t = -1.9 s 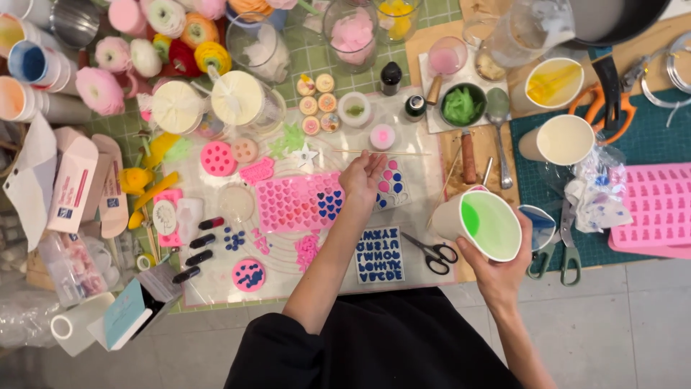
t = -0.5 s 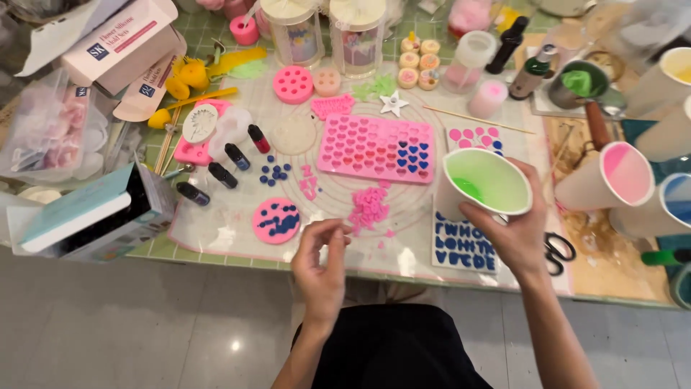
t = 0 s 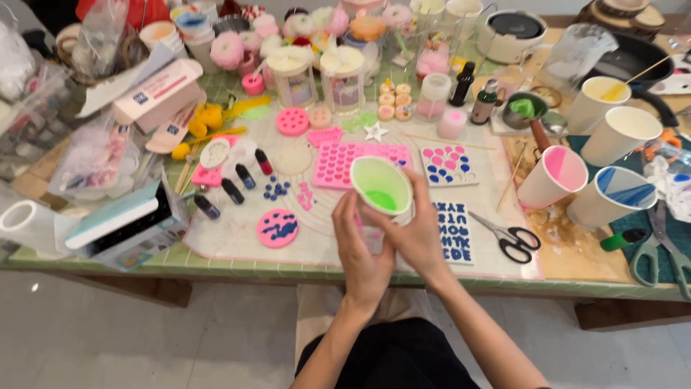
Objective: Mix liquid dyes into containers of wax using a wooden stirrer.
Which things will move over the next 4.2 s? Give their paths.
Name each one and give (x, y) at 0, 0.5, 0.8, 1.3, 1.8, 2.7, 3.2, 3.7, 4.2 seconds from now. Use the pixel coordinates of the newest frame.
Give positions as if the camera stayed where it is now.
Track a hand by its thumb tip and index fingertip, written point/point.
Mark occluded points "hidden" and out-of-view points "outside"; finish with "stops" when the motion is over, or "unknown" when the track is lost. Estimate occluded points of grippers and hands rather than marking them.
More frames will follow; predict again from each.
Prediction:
white paper cup of wax (green, then brown): (381, 190) (333, 181) (312, 171) (309, 144) (318, 144) (296, 160) (287, 159) (317, 133) (261, 101)
left hand: (390, 229)/(354, 191) (365, 199)/(320, 164) (334, 188)/(304, 159) (324, 159)/(304, 135) (331, 154)/(314, 133) (308, 169)/(293, 149) (303, 173)/(280, 146) (327, 151)/(312, 117) (259, 91)/(244, 77)
right hand: (368, 211)/(397, 171) (344, 243)/(359, 181) (391, 194)/(392, 169) (431, 180)/(429, 176) (430, 183)/(428, 180) (439, 174)/(437, 164) (437, 172)/(436, 162) (436, 172)/(433, 162) (465, 151)/(454, 159)

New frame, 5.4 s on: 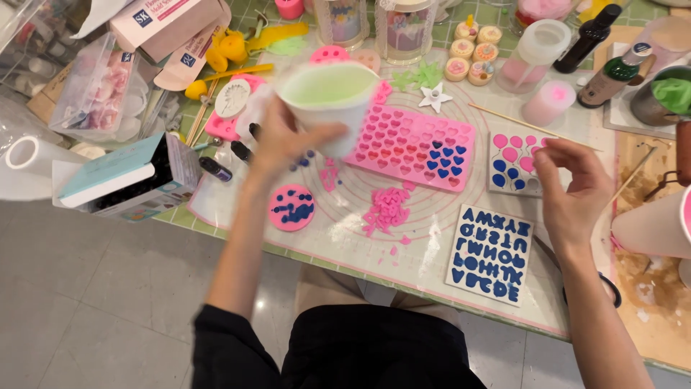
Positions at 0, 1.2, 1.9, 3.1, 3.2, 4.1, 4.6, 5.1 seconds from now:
white paper cup of wax (green, then brown): (328, 104) (637, 239) (622, 216) outside outside (623, 222) (613, 220) hidden
left hand: (342, 131)/(322, 77) (547, 265)/(539, 192) (426, 215)/(415, 173) (219, 168)/(196, 149) (230, 169)/(208, 151) (256, 182)/(240, 161) (181, 163)/(165, 145) (134, 212)/(144, 200)
right hand: (538, 157)/(548, 146) (580, 246)/(637, 231) (571, 233)/(626, 219) (626, 236)/(682, 215) (633, 236)/(681, 215) (568, 241)/(623, 216) (577, 256)/outside (452, 183)/(451, 175)

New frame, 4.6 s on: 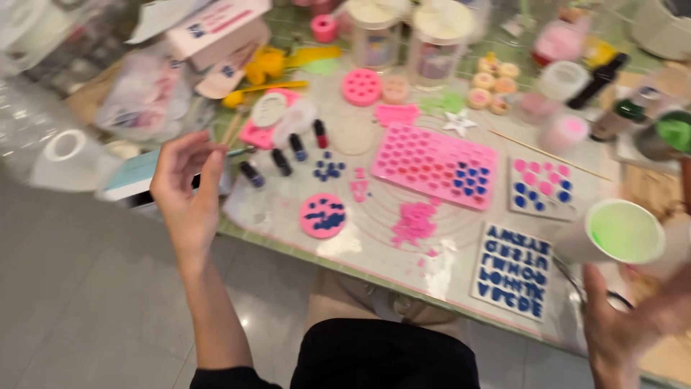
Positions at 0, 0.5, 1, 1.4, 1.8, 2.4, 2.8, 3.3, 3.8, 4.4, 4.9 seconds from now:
purple dye bottle: hidden hidden hidden hidden hidden hidden hidden hidden hidden (211, 146) (234, 134)
black bottle cap: hidden hidden hidden hidden hidden hidden hidden hidden hidden (213, 131) (245, 123)
dye box with light blue lid: (140, 182) (140, 182) (197, 151) (191, 150) (190, 159) stops
left hand: (219, 154)/(206, 136) (156, 202)/(167, 191) (169, 158)/(183, 141) (213, 156)/(211, 141) (187, 144)/(180, 138) (184, 163)/(194, 150) (176, 158)/(184, 142) (164, 170)/(167, 163) (151, 147)/(135, 150) (160, 158)/(152, 154) (248, 137)/(233, 119)
right hand: (580, 266)/(688, 258) (475, 190)/(477, 182) (301, 181)/(288, 168) (238, 134)/(222, 126) (205, 131)/(195, 127) (224, 146)/(224, 138) (202, 125)/(213, 115) (218, 167)/(215, 158) (225, 154)/(226, 143) (216, 135)/(218, 127) (243, 132)/(249, 116)

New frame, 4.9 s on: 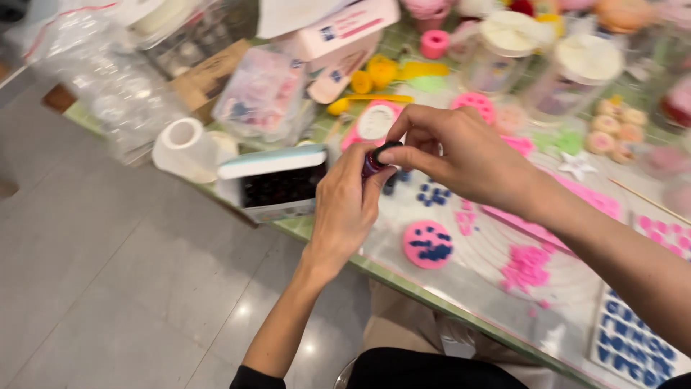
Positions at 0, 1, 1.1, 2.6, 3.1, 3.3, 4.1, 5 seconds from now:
purple dye bottle: (376, 161) outside outside outside outside outside outside (639, 307)
black bottle cap: (390, 152) outside outside outside outside outside outside (657, 309)
left hand: (387, 166)/(378, 147) outside outside outside outside outside outside (634, 329)/(654, 288)
right hand: (390, 162)/(393, 146) outside outside outside outside outside outside (671, 346)/outside

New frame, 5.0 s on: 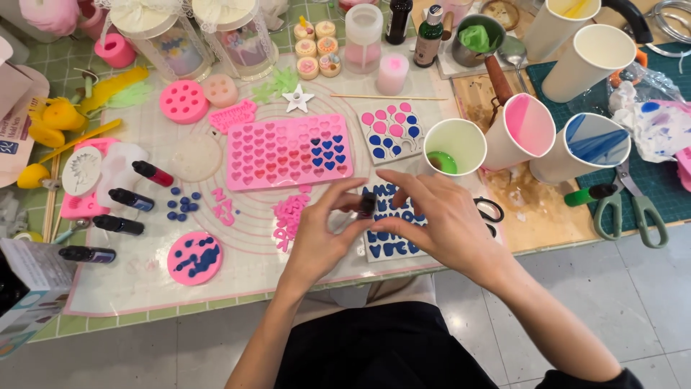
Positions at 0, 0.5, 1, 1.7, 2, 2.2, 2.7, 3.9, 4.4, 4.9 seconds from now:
white paper cup of wax (green, then brown): (452, 150) (452, 150) (451, 160) (450, 165) (460, 180) (467, 184) (466, 196) (470, 194) (474, 183) (470, 166)
thin wooden stirrer: (389, 97) (389, 97) (396, 100) (388, 60) (451, 148) (448, 163) (439, 202) (456, 198) (457, 179) (457, 161)
purple dye bottle: (365, 205) (338, 205) stops
black bottle cap: (368, 202) (339, 202) stops
left hand: (371, 225)/(366, 182) (320, 204)/(324, 166) (375, 99)/(376, 101) (405, 84)/(402, 76) (458, 164)/(452, 156) (459, 183)/(455, 178) (439, 216)/(450, 207) (464, 209)/(464, 202) (460, 183)/(467, 178) (467, 150)/(467, 145)
right hand: (381, 231)/(381, 178) (446, 199)/(531, 135) (434, 187)/(490, 130) (433, 193)/(471, 138) (436, 204)/(478, 145) (441, 211)/(483, 154) (443, 224)/(483, 168) (445, 223)/(485, 166) (448, 210)/(488, 156) (446, 190)/(484, 141)

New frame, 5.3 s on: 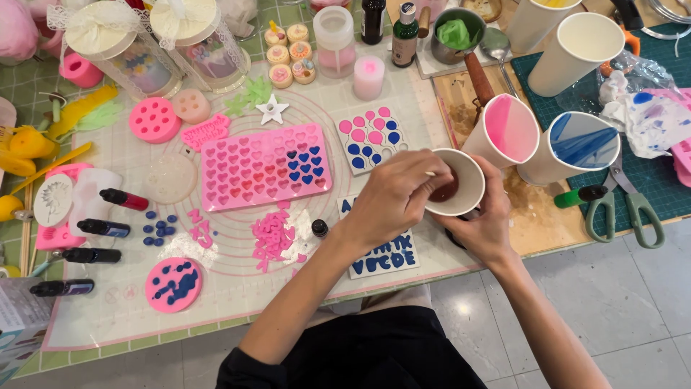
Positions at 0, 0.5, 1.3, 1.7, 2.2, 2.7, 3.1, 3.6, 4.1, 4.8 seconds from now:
white paper cup of wax (green, then brown): (455, 183) (457, 185) (447, 192) (447, 191) (446, 174) (446, 165) (441, 167) (449, 170) stops
thin wooden stirrer: (432, 175) (434, 171) (421, 168) (417, 167) (412, 150) (414, 145) (403, 143) (411, 148) hidden hidden
purple dye bottle: (320, 228) (320, 228) (320, 228) (320, 228) (320, 228) (320, 228) (322, 229) (326, 231) (405, 166) (446, 138)
black bottle cap: (320, 227) (320, 227) (320, 227) (320, 227) (320, 227) (320, 227) (323, 228) (327, 229) (441, 152) (534, 118)
left hand: (443, 185)/(446, 179) (442, 178)/(443, 169) (432, 178)/(429, 173) (427, 174)/(425, 170) (422, 150)/(420, 151) (423, 139)/(419, 141) (402, 169)/(384, 120) (334, 240)/(323, 219) (416, 178)/(414, 136) (480, 150)/(451, 131)
right hand: (431, 209)/(468, 156) (430, 211)/(473, 157) (425, 212)/(465, 160) (423, 212)/(466, 160) (426, 207)/(461, 155) (421, 196)/(458, 149) (420, 205)/(452, 146) (468, 210)/(473, 189) (436, 157)/(438, 133) (529, 122)/(550, 102)

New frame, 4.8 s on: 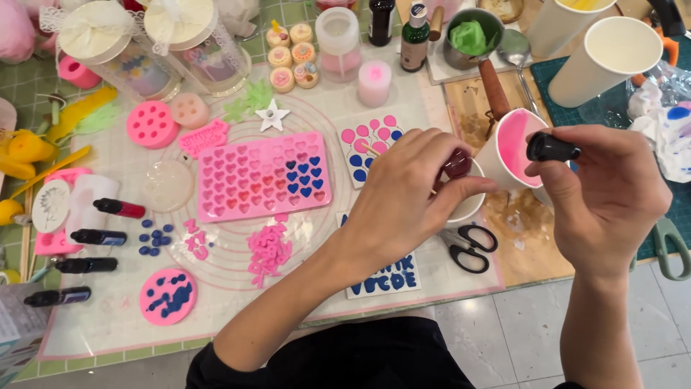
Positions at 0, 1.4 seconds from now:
purple dye bottle: (455, 165) (463, 138)
left hand: (491, 190)/(460, 167) (494, 150)/(457, 147)

